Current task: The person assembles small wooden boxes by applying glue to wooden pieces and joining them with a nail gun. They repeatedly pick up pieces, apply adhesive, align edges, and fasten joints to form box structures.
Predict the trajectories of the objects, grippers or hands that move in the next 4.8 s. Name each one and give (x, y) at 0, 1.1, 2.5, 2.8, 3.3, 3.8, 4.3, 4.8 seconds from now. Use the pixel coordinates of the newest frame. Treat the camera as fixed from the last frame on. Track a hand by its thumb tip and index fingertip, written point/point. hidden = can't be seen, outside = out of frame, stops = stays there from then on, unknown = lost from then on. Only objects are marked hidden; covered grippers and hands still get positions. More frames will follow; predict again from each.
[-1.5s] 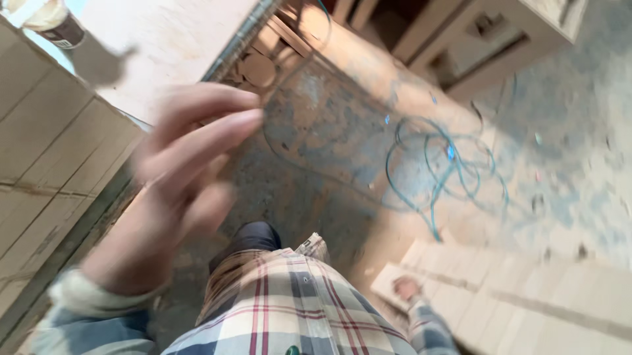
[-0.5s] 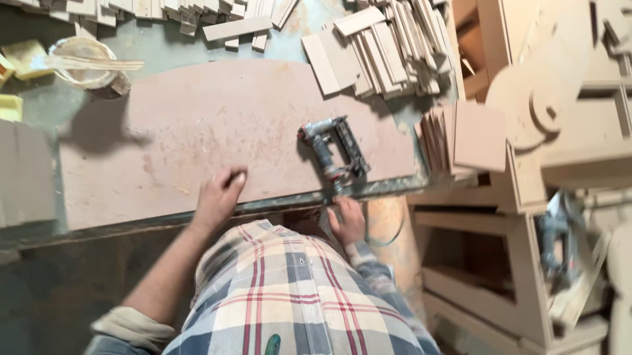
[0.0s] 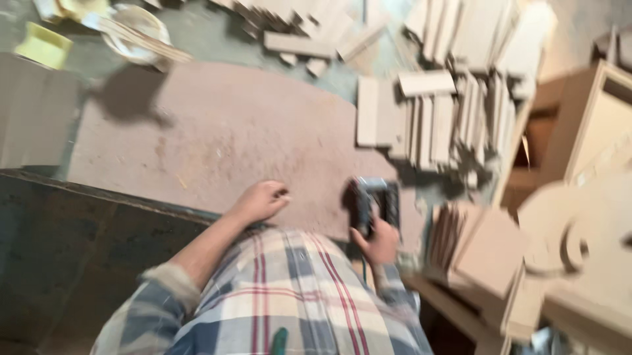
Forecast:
pneumatic nail gun: (375, 207) (394, 194) stops
grooved wooden piece: hidden (243, 195) (257, 146) (255, 142) (254, 136) stops
plain narrow wooden strip: (299, 45) (299, 45) (259, 150) (257, 146) (258, 145) (257, 140) stops
left hand: (290, 201)/(289, 192) (237, 199)/(235, 174) (251, 166)/(251, 127) (249, 160)/(245, 124) (247, 155)/(257, 139) (250, 154)/(256, 136) (250, 152)/(254, 129) (259, 154)/(246, 152)
right hand: (354, 232)/(372, 214) (351, 72)/(359, 43) (257, 158)/(258, 141) (258, 156)/(255, 142) (259, 152)/(266, 139) (259, 150)/(262, 136) stops

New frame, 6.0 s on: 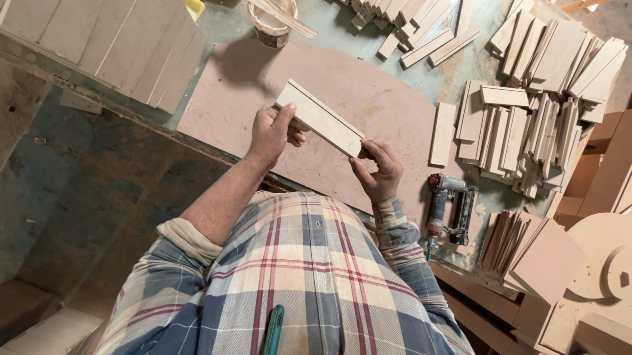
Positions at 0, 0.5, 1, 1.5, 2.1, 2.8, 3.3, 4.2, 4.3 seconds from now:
grooved wooden piece: (322, 113) (330, 127) (294, 127) (288, 108) (283, 107) (283, 114) (304, 93) (318, 107) (318, 105)
plain narrow wooden strip: (318, 121) (325, 133) (288, 131) (282, 111) (278, 111) (279, 117) (300, 99) (314, 111) (313, 109)
wooden glue spreader stick: (284, 18) (284, 18) (284, 18) outside outside (306, 30) (338, 103) (338, 108) (329, 117)
left hand: (291, 104)/(303, 122) (309, 126)/(310, 141) (290, 127)/(283, 127) (283, 117)/(277, 110) (280, 120)/(271, 114) (283, 125)/(275, 112) (297, 107)/(289, 106) (304, 113)/(296, 115) (304, 114)/(295, 115)
right hand: (352, 159)/(363, 140) (354, 164)/(362, 141) (332, 113)/(343, 93) (318, 15)/(314, 4) (335, 13)/(331, 12) (325, 42)/(321, 37) (351, 122)/(347, 108) (353, 133)/(351, 122) (350, 135)/(347, 124)

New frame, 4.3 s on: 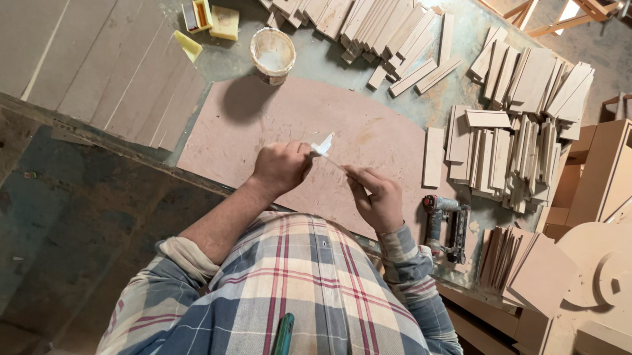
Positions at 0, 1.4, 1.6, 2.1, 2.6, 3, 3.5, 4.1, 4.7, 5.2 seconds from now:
grooved wooden piece: (322, 146) (336, 151) (336, 148) (331, 141) (330, 143) (330, 144) (331, 146) (312, 141) (266, 135) (350, 160)
plain narrow wooden strip: (318, 150) (330, 154) (330, 152) (327, 146) (326, 147) (325, 148) (325, 150) (307, 146) (264, 142) (280, 129)
wooden glue spreader stick: (336, 163) (370, 134) (366, 129) (372, 156) (360, 149) (356, 149) (362, 147) (351, 154) (314, 94) (314, 94)
left hand: (309, 155)/(300, 156) (319, 157)/(313, 141) (327, 171)/(333, 161) (307, 147)/(311, 138) (309, 148)/(312, 138) (308, 149)/(311, 139) (307, 150)/(310, 141) (290, 148)/(291, 140) (258, 158)/(252, 145) (270, 140)/(271, 135)
right hand: (355, 175)/(351, 165) (343, 170)/(358, 128) (344, 166)/(350, 130) (376, 173)/(367, 153) (365, 178)/(362, 155) (365, 178)/(362, 160) (370, 174)/(369, 154) (358, 170)/(348, 161) (302, 117)/(303, 100) (352, 172)/(349, 160)

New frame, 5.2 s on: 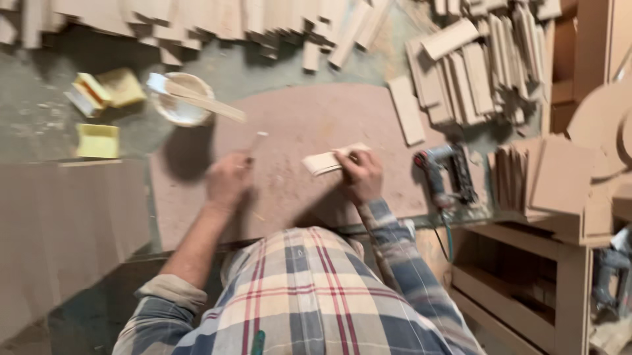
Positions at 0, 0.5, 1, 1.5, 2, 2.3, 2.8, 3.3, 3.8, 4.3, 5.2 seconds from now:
pneumatic nail gun: (443, 176) (455, 209) (463, 203) stops
grooved wooden piece: (334, 160) (342, 169) (352, 176) (341, 184) (333, 174) (335, 180) (335, 179) (336, 181) (342, 196) stops
plain narrow wooden strip: (253, 150) (251, 163) (251, 163) (251, 163) (251, 163) (251, 163) (251, 163) (251, 163) (258, 170) (431, 213) (429, 207)
thin tan MDF panel: (561, 176) (561, 176) (628, 236) (398, 216) (346, 164) (342, 162) (345, 164) (348, 170) (362, 185) (360, 189) (356, 198)
left hand: (248, 163)/(248, 158) (330, 180)/(353, 160) (341, 192)/(335, 167) (349, 215)/(348, 208) (303, 195)/(297, 182) (305, 196)/(304, 191) (302, 197)/(304, 195) (303, 198)/(305, 198) (262, 192)/(246, 179) (406, 238)/(393, 205) (318, 192)/(312, 181)
right hand: (342, 168)/(334, 157) (471, 197)/(477, 185) (524, 236)/(539, 228) (400, 205)/(396, 198) (375, 186)/(368, 176) (376, 189)/(368, 179) (377, 188)/(370, 178) (376, 189)/(374, 182) (395, 189)/(395, 179) (396, 241)/(397, 220) (427, 208)/(410, 190)

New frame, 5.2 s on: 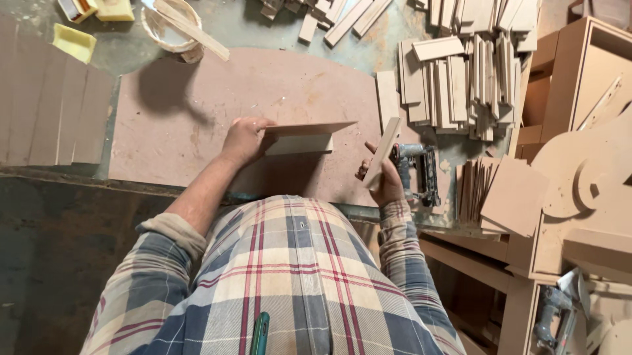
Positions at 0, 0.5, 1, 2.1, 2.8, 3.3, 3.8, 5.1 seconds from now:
plain narrow wooden strip: (381, 153) (344, 174) (311, 159) (298, 127) (295, 129) (298, 131) (327, 126) (361, 106)
thin tan MDF panel: (308, 128) (367, 88) stops
left hand: (278, 134)/(273, 124) (330, 157)/(342, 145) (317, 170)/(312, 154) (272, 129)/(275, 125) (270, 130)/(276, 125) (272, 131)/(277, 126) (277, 130)/(279, 125) (264, 134)/(258, 128)
right hand: (381, 156)/(368, 142) (360, 162)/(342, 156) (328, 163)/(330, 136) (306, 137)/(287, 124) (304, 139)/(281, 126) (306, 140)/(283, 126) (380, 150)/(388, 137) (402, 97)/(405, 88)

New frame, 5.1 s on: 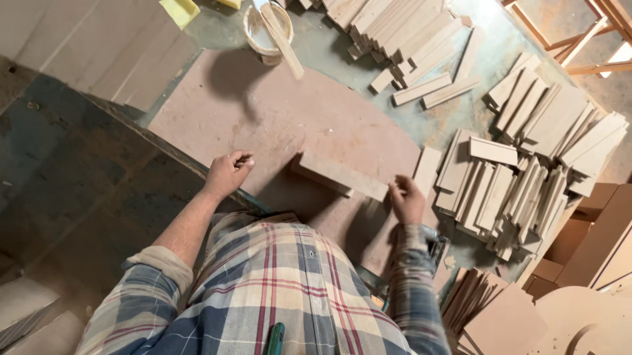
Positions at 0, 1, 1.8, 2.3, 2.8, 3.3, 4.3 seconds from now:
plain narrow wooden strip: (344, 176) (361, 167) stops
grooved wooden side piece: hidden hidden hidden (217, 160) (243, 130) (239, 147) (266, 145)
pale wooden slat: hidden hidden hidden (525, 122) (497, 126) (498, 101) hidden
grooved wooden side piece: hidden hidden hidden hidden hidden (505, 113) (355, 232)
left hand: (251, 161)/(249, 154) (308, 29)/outside unknown
right hand: (392, 181)/(398, 174) (396, 100)/(404, 83) (493, 168)/(495, 168) (509, 145)/(514, 139) (482, 136)/(497, 139) (484, 130)/(498, 124) (362, 227)/(369, 225)

